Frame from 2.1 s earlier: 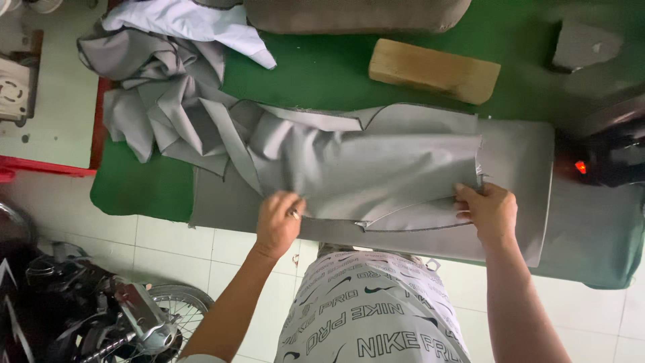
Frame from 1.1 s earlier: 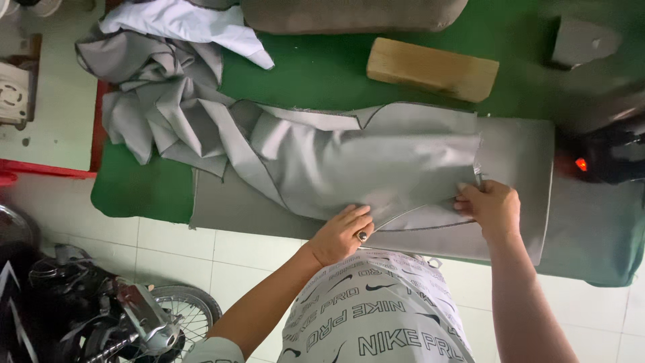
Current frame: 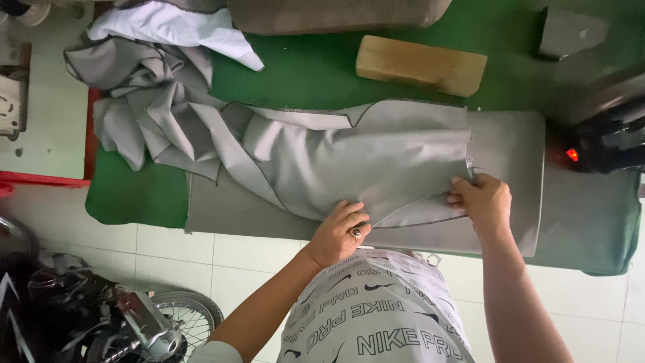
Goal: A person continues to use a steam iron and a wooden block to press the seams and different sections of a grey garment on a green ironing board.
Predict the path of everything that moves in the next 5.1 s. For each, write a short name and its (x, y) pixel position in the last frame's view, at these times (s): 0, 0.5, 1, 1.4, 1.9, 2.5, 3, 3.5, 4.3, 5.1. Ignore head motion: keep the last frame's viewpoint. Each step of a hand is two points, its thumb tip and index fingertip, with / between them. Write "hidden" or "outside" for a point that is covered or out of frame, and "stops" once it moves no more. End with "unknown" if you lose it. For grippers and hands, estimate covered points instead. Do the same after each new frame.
grey trousers: (297, 161) (296, 157) (310, 156) (307, 151) (302, 152) (312, 153) (311, 157) (312, 156) (305, 156) (302, 156)
left hand: (369, 234)/(368, 232) (405, 213)/(401, 211) (438, 202)/(439, 192) (353, 191)/(346, 160) (379, 196)/(371, 171) (447, 189)/(442, 194) (452, 196)/(450, 195) (459, 207)/(461, 197) (444, 220)/(453, 197) (444, 220)/(452, 198)
right hand: (452, 186)/(457, 196) (480, 163)/(480, 176) (474, 213)/(476, 220) (402, 240)/(437, 205) (406, 236)/(442, 208) (428, 232)/(451, 214) (432, 231)/(452, 214) (445, 224)/(454, 212) (466, 194)/(480, 189) (496, 192)/(501, 189)

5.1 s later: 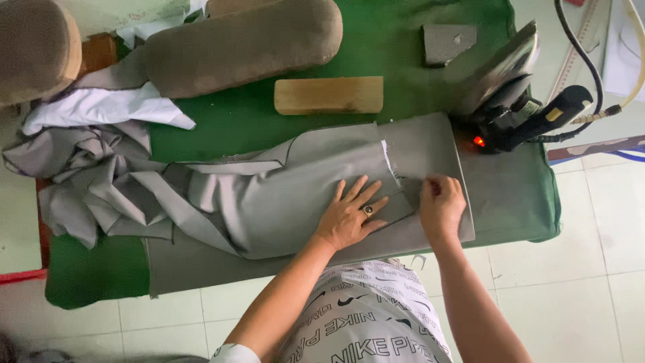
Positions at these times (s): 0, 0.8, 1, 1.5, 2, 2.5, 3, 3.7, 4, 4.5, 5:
grey trousers: (244, 198) (243, 205) (244, 205) (243, 206) (243, 206) (243, 208) (240, 207) (235, 210) stops
left hand: (386, 226)/(388, 203) (319, 263)/(317, 252) (316, 259)/(314, 257) (315, 260)/(316, 258) (315, 257)/(317, 252) (317, 260)/(321, 256) (235, 268)/(239, 256) (287, 228)/(275, 197) (280, 224)/(277, 210) (320, 260)/(320, 252) (291, 247)/(290, 224)
right hand: (426, 188)/(429, 185) (340, 221)/(352, 185) (341, 218)/(352, 185) (343, 220)/(351, 185) (352, 210)/(372, 174) stops

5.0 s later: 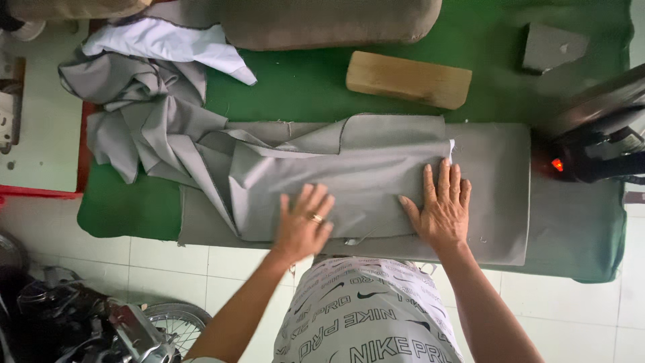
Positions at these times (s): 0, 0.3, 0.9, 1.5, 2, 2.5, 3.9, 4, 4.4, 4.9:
grey trousers: (280, 173) (281, 176) (277, 176) (278, 174) (276, 174) (277, 175) (269, 181) (268, 181) (267, 181) (265, 189)
left hand: (330, 227)/(333, 203) (282, 198)/(280, 173) (363, 249)/(371, 222) (356, 240)/(355, 238) (366, 247)/(365, 235) (347, 211)/(342, 180) (324, 203)/(318, 174) (301, 199)/(291, 171) (342, 230)/(336, 194) (341, 229)/(333, 195)
right hand: (403, 204)/(428, 171) (402, 203)/(428, 172) (401, 204)/(428, 172) (402, 203)/(428, 170) (403, 204)/(428, 172) (388, 220)/(401, 187) (394, 195)/(425, 165) (395, 194)/(425, 165) (395, 191)/(425, 164) (575, 181)/(627, 174)

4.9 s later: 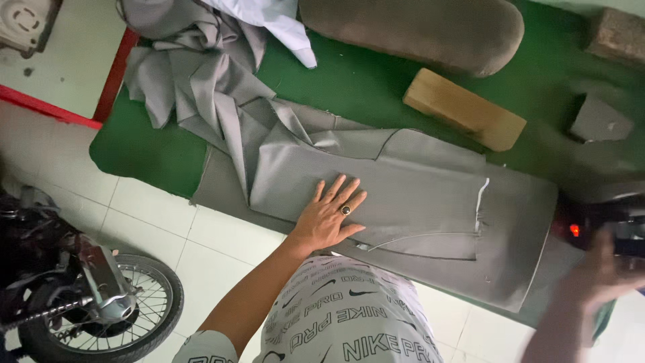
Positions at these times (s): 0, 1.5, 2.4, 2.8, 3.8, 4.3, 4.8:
grey trousers: (300, 173) (278, 157) (300, 163) (297, 163) (303, 160) (305, 161) (300, 157)
steam iron: (608, 217) (340, 214) (433, 208) (419, 218) (478, 224) (489, 228) (421, 231)
left hand: (363, 233)/(366, 198) (294, 179)/(289, 153) (352, 200)/(346, 172) stops
right hand: (593, 249)/(644, 256) (303, 207)/(336, 204) (404, 226)/(415, 208) (397, 243)/(403, 229) (450, 227)/(460, 217) (464, 239)/(465, 219) (397, 252)/(392, 236)

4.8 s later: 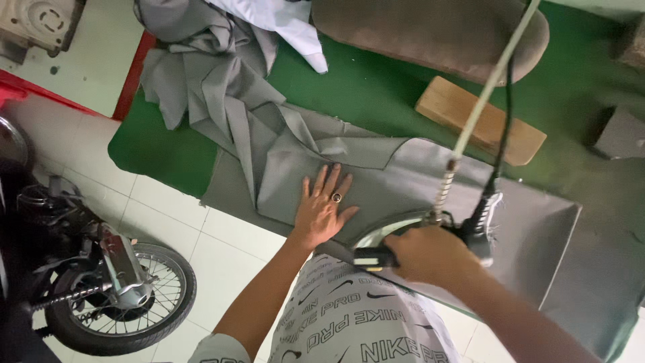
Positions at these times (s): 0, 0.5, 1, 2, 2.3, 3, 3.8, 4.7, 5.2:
grey trousers: (304, 166) (297, 165) (304, 164) (317, 162) (312, 164) (294, 176) (276, 169) (283, 164) (284, 164)
steam iron: (421, 250) (369, 218) (348, 227) (514, 267) (525, 282) (551, 258) (375, 177) (429, 184) (478, 187)
left hand: (356, 213)/(350, 182) (309, 193)/(304, 173) (284, 185)/(280, 197) (400, 172)/(397, 150) (396, 160)/(394, 157) (360, 284)/(356, 284) (354, 237)/(342, 239) (360, 190)/(343, 157) (360, 193)/(344, 161)
right hand: (397, 269)/(394, 251) (344, 230)/(362, 220) (324, 240)/(331, 235) (510, 265)/(512, 276) (520, 281)/(534, 294) (540, 267)/(556, 267) (354, 185)/(366, 181) (414, 181)/(426, 191) (462, 190)/(474, 188)

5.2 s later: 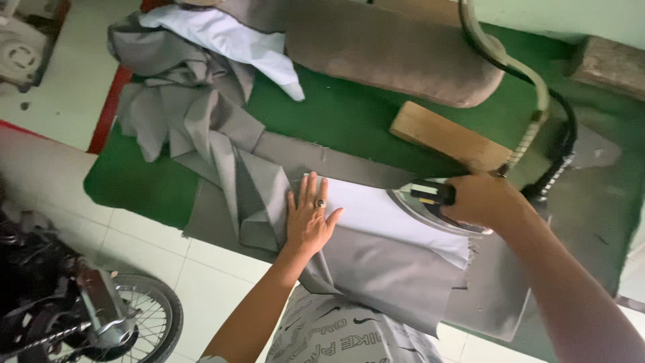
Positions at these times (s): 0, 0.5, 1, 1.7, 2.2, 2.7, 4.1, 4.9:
grey trousers: (267, 192) (279, 198) (280, 207) (264, 198) (261, 196) (257, 216) (255, 186) (255, 186)
steam iron: (456, 206) (448, 198) (426, 230) (439, 218) (384, 205) (362, 207) (438, 214) (455, 204)
wooden block: (450, 139) (450, 139) (450, 139) (450, 139) (450, 139) (450, 139) (450, 139) (323, 192)
left hand: (344, 216)/(326, 185) (405, 256)/(399, 257) (404, 267)/(406, 262) (338, 210)/(325, 177) (306, 234)/(305, 210) (302, 276)/(301, 272) (439, 165)/(468, 138) (311, 212)/(321, 192)
right hand: (441, 209)/(452, 206) (430, 203)/(437, 194) (408, 245)/(415, 240) (436, 226)/(446, 223) (371, 207)/(379, 210) (343, 205)/(357, 214) (419, 222)/(435, 220) (432, 202)/(447, 212)

